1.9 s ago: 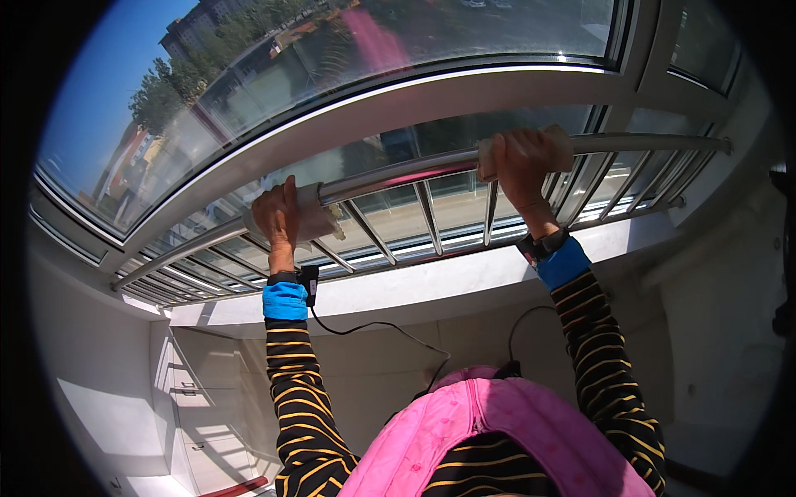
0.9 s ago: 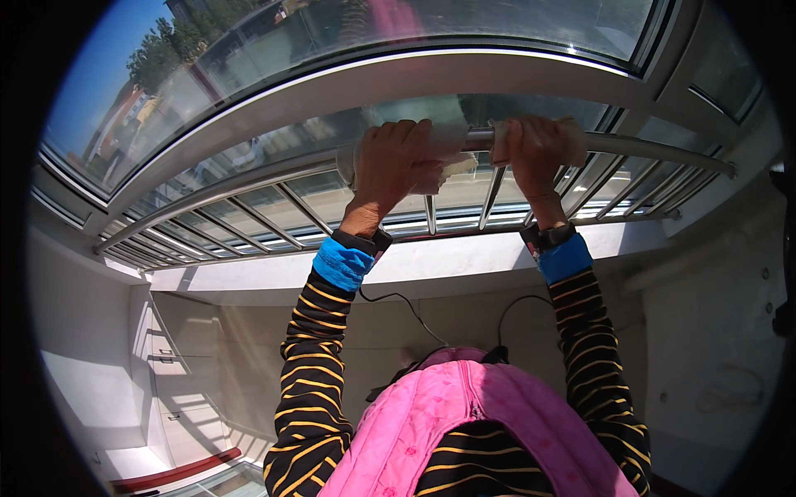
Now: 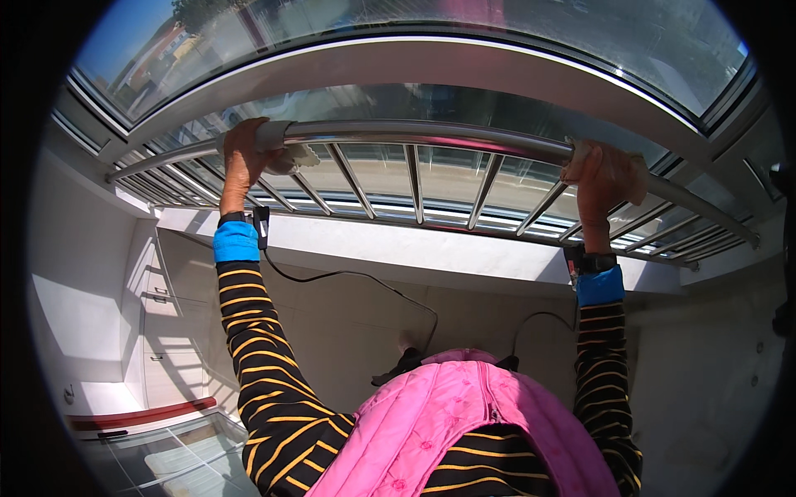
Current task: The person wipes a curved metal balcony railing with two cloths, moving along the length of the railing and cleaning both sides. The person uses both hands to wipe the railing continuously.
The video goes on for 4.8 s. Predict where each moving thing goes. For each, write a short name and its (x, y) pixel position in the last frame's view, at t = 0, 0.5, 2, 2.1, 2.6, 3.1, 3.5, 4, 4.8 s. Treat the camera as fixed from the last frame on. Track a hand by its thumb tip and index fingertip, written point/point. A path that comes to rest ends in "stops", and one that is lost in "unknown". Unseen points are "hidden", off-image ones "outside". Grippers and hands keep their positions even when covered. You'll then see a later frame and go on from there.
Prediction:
light gray cloth: (267, 144) (274, 142) (282, 149) (283, 150) (284, 150) (296, 150) (297, 146) (246, 151) (218, 152)
pinkish-beige cloth: (609, 171) (588, 164) (397, 131) (391, 133) (418, 135) (465, 131) (507, 130) (534, 145) (345, 138)
left hand: (278, 150)/(267, 120) (286, 146)/(279, 122) (306, 158)/(296, 126) (306, 157)/(297, 126) (307, 142)/(300, 123) (314, 143)/(305, 125) (306, 146)/(299, 123) (259, 152)/(250, 129) (227, 163)/(220, 137)
right hand: (595, 147)/(590, 144) (563, 137)/(566, 138) (368, 146)/(372, 115) (361, 138)/(379, 117) (407, 120)/(424, 118) (464, 118)/(475, 133) (500, 124)/(519, 111) (537, 163)/(530, 121) (338, 126)/(347, 128)

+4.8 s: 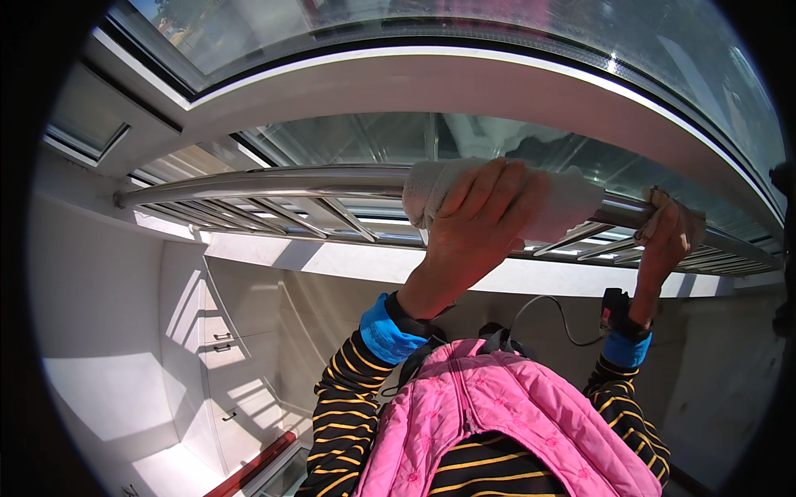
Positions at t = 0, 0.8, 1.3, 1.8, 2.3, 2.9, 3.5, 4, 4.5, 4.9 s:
light gray cloth: (498, 199) (392, 189) (286, 190) (293, 187) (368, 179) (327, 174) (197, 187) (178, 186) (209, 178) (210, 171)
pinkish-beige cloth: (674, 222) (665, 222) (665, 223) (665, 220) (589, 197) (570, 179) (568, 191) stops
left hand: (508, 219)/(535, 179) (393, 191)/(392, 164) (298, 195)/(269, 158) (312, 191)/(285, 158) (408, 183)/(405, 143) (359, 190)/(348, 148) (200, 193)/(190, 167) (168, 175)/(168, 167) (191, 165)/(192, 159) (202, 159)/(202, 151)
right hand: (673, 209)/(659, 202) (657, 212)/(637, 193) (653, 215)/(637, 198) (658, 207)/(638, 196) (553, 167)/(546, 145) (516, 154)/(516, 129) (522, 158)/(515, 150) (512, 161)/(513, 148) (512, 152)/(514, 151) (511, 149)/(512, 144)

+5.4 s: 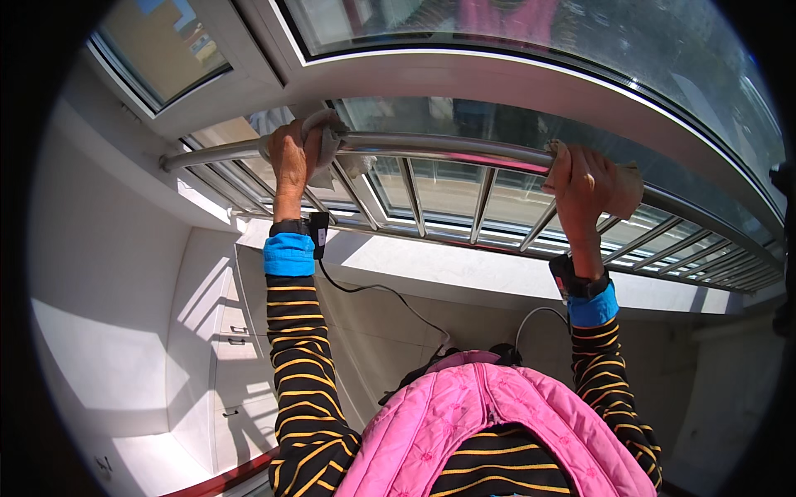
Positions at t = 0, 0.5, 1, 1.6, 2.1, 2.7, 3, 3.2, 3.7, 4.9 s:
light gray cloth: (320, 147) (426, 152) (496, 160) (416, 157) (285, 152) (455, 157) (507, 166) (508, 166) (393, 153) (365, 150)
left hand: (315, 127)/(314, 125) (452, 140)/(436, 128) (517, 171)/(516, 141) (420, 151)/(408, 130) (277, 141)/(273, 136) (470, 152)/(460, 139) (550, 171)/(541, 148) (547, 176)/(540, 148) (405, 154)/(391, 129) (398, 144)/(387, 128)
right hand: (563, 149)/(563, 151) (562, 148)/(562, 151) (557, 153)/(559, 157) (556, 161)/(559, 159) (559, 163)/(559, 160) (562, 160)/(559, 158) (563, 160)/(564, 156) (563, 163)/(565, 156) (564, 164)/(564, 155) (578, 162)/(572, 148)

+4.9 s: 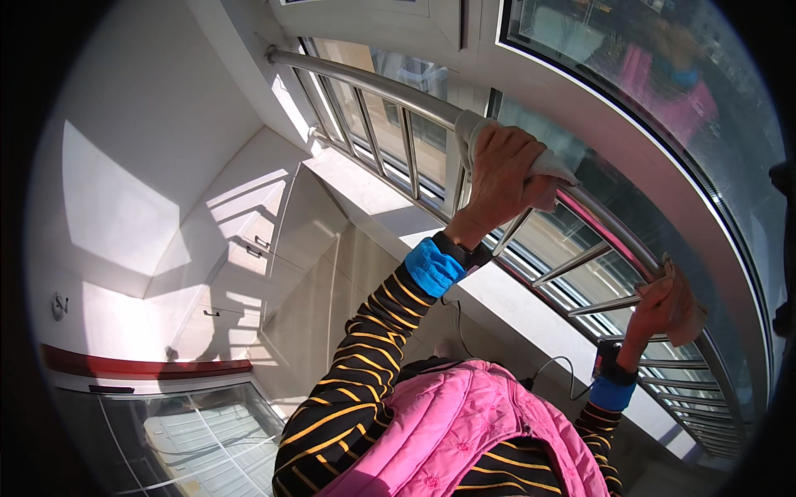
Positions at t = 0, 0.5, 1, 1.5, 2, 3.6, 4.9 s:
light gray cloth: (510, 159) (538, 182) (527, 172) (417, 106) (355, 81) (366, 71) (564, 201)
pinkish-beige cloth: (677, 306) (677, 306) (675, 307) (674, 307) (670, 299) (649, 275) (644, 252)
left hand: (543, 173)/(540, 152) (582, 202)/(582, 179) (545, 180)/(550, 157) (434, 110)/(433, 92) (356, 73)/(356, 65) (372, 69)/(364, 61) (588, 214)/(586, 178)
right hand: (670, 278)/(670, 261) (675, 272)/(675, 258) (667, 273)/(671, 257) (664, 275)/(666, 255) (655, 261)/(661, 251) (629, 209)/(622, 220) (606, 192)/(611, 202)

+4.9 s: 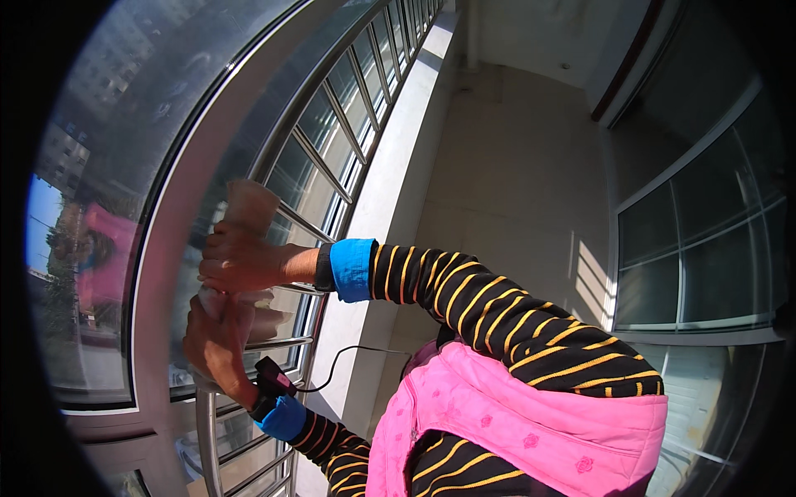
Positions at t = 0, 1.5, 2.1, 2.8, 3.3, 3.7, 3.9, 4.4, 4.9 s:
light gray cloth: (231, 318) (220, 325) (219, 331) (219, 331) (221, 332) (223, 333) (222, 332) (225, 333) (218, 334)
pinkish-beige cloth: (246, 220) (310, 99) (315, 90) stops
left hand: (232, 294)/(208, 301) (234, 320)/(205, 321) (234, 327)/(201, 328) (234, 328)/(203, 328) (240, 329)/(206, 330) stops
right hand: (210, 280)/(217, 273) (274, 132)/(272, 128) (391, 55)/(370, 82) (607, 66)/(609, 77) (572, 46)/(579, 65) (546, 33)/(544, 50) (509, 39)/(488, 44) (531, 58)/(524, 89) (541, 53)/(499, 43)

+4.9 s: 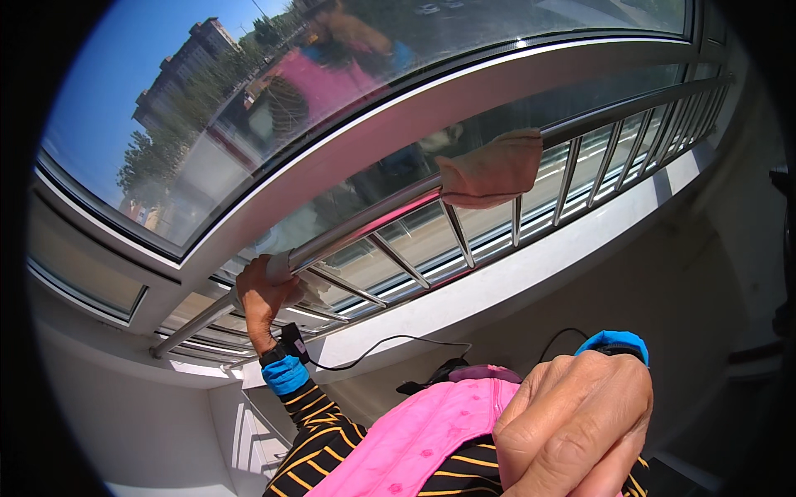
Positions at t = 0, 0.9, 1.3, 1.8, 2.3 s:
right hand: outside/(507, 496) outside outside/(669, 490) unknown

